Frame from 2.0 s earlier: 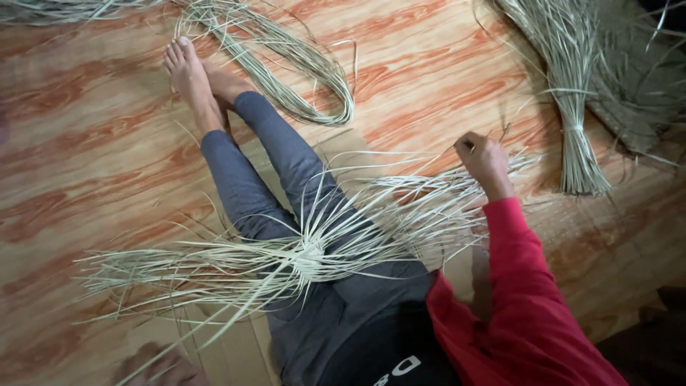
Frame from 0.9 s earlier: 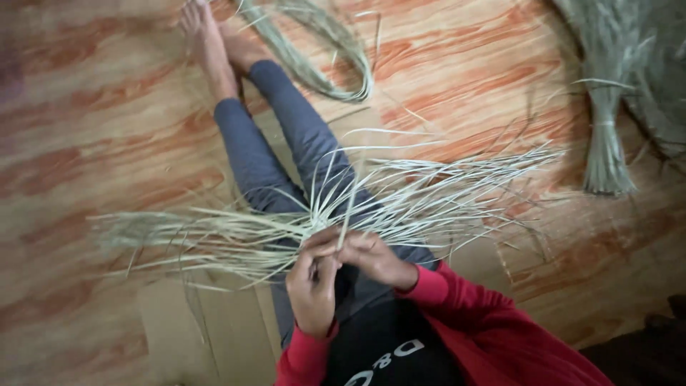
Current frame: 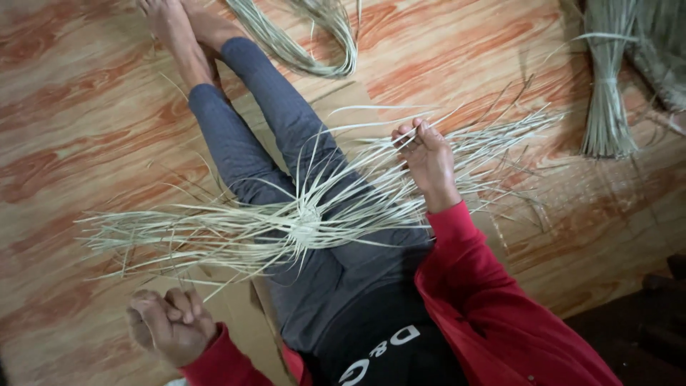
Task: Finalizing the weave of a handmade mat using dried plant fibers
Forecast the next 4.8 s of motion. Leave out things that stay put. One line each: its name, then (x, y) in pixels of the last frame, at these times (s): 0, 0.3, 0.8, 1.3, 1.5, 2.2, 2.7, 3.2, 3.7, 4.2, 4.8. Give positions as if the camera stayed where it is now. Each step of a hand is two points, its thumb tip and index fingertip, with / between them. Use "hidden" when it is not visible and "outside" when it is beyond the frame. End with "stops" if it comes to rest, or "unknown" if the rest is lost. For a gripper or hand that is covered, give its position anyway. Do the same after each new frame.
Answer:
partly woven fiber mat with loose ends: (307, 226) (307, 226) (307, 226) (307, 226) (307, 226) (307, 226) (307, 226) (307, 226) (307, 226) (307, 226) (286, 222)
single dried fiber strand: (311, 225) (309, 219) (306, 221) (329, 202) (321, 203) (333, 244) (364, 271) (362, 262) (347, 285) (189, 291) (211, 300)
left hand: (143, 301)/(149, 305) (166, 302)/(169, 301) (138, 315)/(150, 312) (216, 276)/(205, 274) (265, 240)/(262, 233) (303, 242)/(307, 233) (345, 258)/(345, 255) (344, 252)/(345, 248) (323, 256)/(325, 248) (66, 365)/(62, 364) (265, 236)/(270, 227)
right hand: (426, 125)/(417, 123) (437, 121)/(431, 120) (461, 119)/(456, 116) (432, 133)/(451, 118) (370, 175)/(380, 135) (338, 189)/(335, 152) (349, 182)/(339, 153) (344, 226)/(336, 229) (322, 242)/(318, 242) (288, 209)/(286, 209) (264, 232)/(269, 229)

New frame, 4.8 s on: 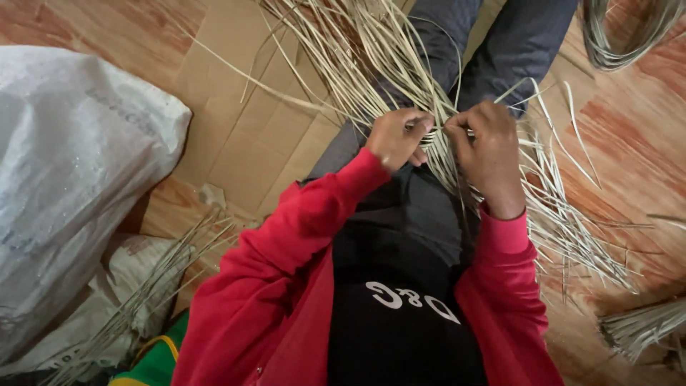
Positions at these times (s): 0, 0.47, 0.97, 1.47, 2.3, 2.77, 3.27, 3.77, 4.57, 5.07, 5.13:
partly woven fiber mat with loose ends: (439, 129) (442, 132) (434, 147) (430, 146) (429, 136) (426, 135) (428, 137) (428, 135) (434, 138) (449, 134) (449, 136)
single dried fiber strand: (322, 108) (316, 129) (312, 129) (305, 142) (299, 142) (298, 134) (300, 138) (300, 138) (299, 133) stops
left hand: (427, 124)/(433, 119) (433, 131)/(436, 125) (416, 145)/(419, 142) (412, 138)/(408, 133) (415, 137)/(417, 133) (419, 139)/(420, 134) (420, 138)/(424, 135) (418, 138)/(420, 136) (420, 138)/(421, 137) (426, 138)/(428, 143) (426, 141)/(425, 141)
right hand: (443, 125)/(451, 129) (443, 125)/(451, 128) outside unknown

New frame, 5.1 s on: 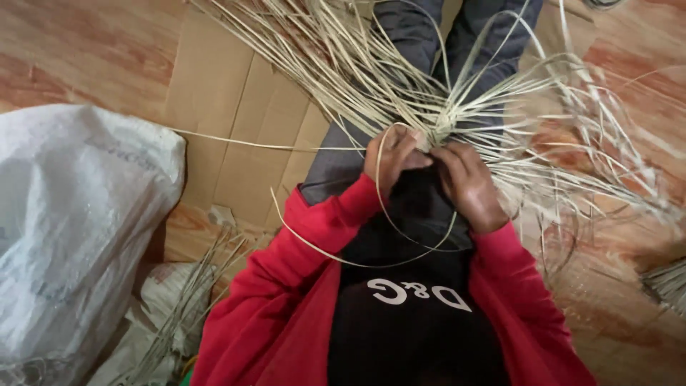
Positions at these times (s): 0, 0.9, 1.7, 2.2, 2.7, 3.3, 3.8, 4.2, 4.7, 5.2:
partly woven fiber mat with loose ends: (438, 127) (452, 130) (459, 140) (460, 146) (462, 143) (464, 133) (464, 133) (458, 138) (461, 138) (465, 140)
single dried fiber strand: (284, 147) (282, 143) (296, 114) (283, 120) (279, 129) (265, 129) (253, 123) (268, 128) (274, 121) (279, 121)
left hand: (415, 135)/(415, 134) (436, 135)/(425, 143) (433, 134)/(437, 144) (447, 148)/(441, 150) (450, 153)/(442, 153) (382, 122)/(393, 121) (297, 119)/(290, 100) (437, 144)/(435, 141) (443, 150)/(444, 146) (442, 154)/(445, 159)
right hand: (440, 160)/(432, 149) (465, 173)/(456, 161) (572, 216)/(625, 175) (504, 152)/(496, 140) (335, 198)/(331, 187) (442, 149)/(450, 131) (442, 146)/(450, 129) (439, 153)/(453, 140) (450, 156)/(461, 148) (447, 153)/(446, 151)

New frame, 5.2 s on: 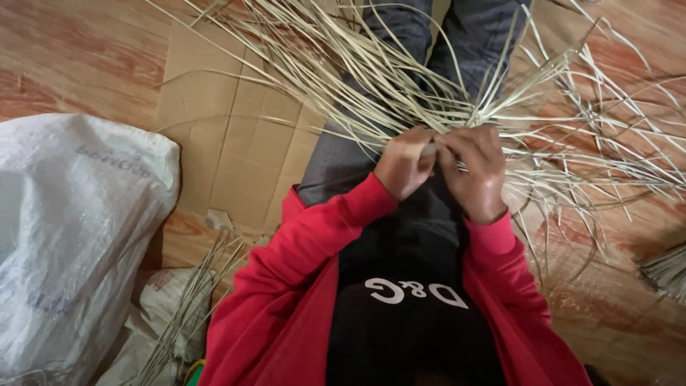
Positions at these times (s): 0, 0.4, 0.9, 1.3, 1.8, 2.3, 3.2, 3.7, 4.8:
left hand: (433, 143)/(437, 148) (436, 146)/(444, 147) (441, 147)/(445, 147) (439, 147)/(445, 145) (439, 149)/(445, 148) (441, 148)/(447, 149) (446, 150)/(446, 147) (443, 147)/(448, 148) (439, 140)/(441, 137)
right hand: (438, 141)/(437, 140) (448, 165)/(441, 165) (461, 152)/(465, 151) (461, 154)/(467, 154) (460, 162)/(460, 159) (449, 164)/(453, 162) (450, 134)/(448, 130) (462, 145)/(469, 142) (501, 185)/(504, 172)

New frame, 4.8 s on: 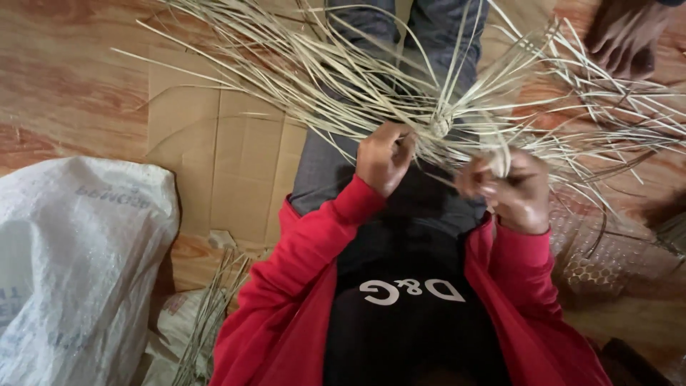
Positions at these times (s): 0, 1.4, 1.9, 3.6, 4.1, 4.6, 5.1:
left hand: (413, 137)/(414, 134) (425, 144)/(423, 140) (429, 147)/(419, 145) stops
right hand: (478, 172)/(478, 159) (440, 130)/(439, 148) (438, 121)/(448, 121) (462, 146)/(469, 147) (445, 147)/(456, 173) (431, 157)/(435, 167) (445, 153)/(460, 171)

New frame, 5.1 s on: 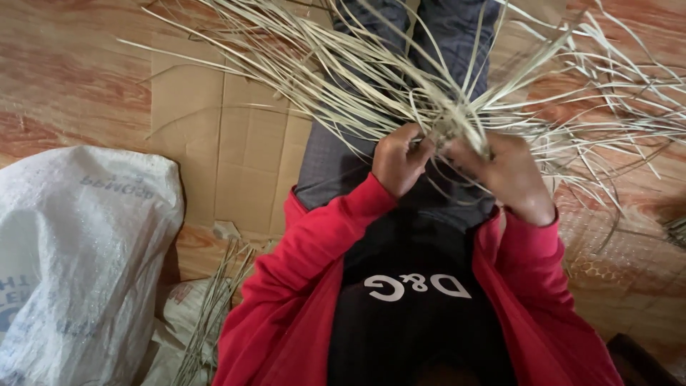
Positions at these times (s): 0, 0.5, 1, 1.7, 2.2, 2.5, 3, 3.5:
right hand: (451, 148)/(466, 167) (449, 126)/(463, 148) (446, 121)/(442, 111) (455, 141)/(473, 112) (452, 163)/(478, 131) (444, 143)/(465, 148) (430, 154)/(446, 147) (448, 130)/(454, 142)

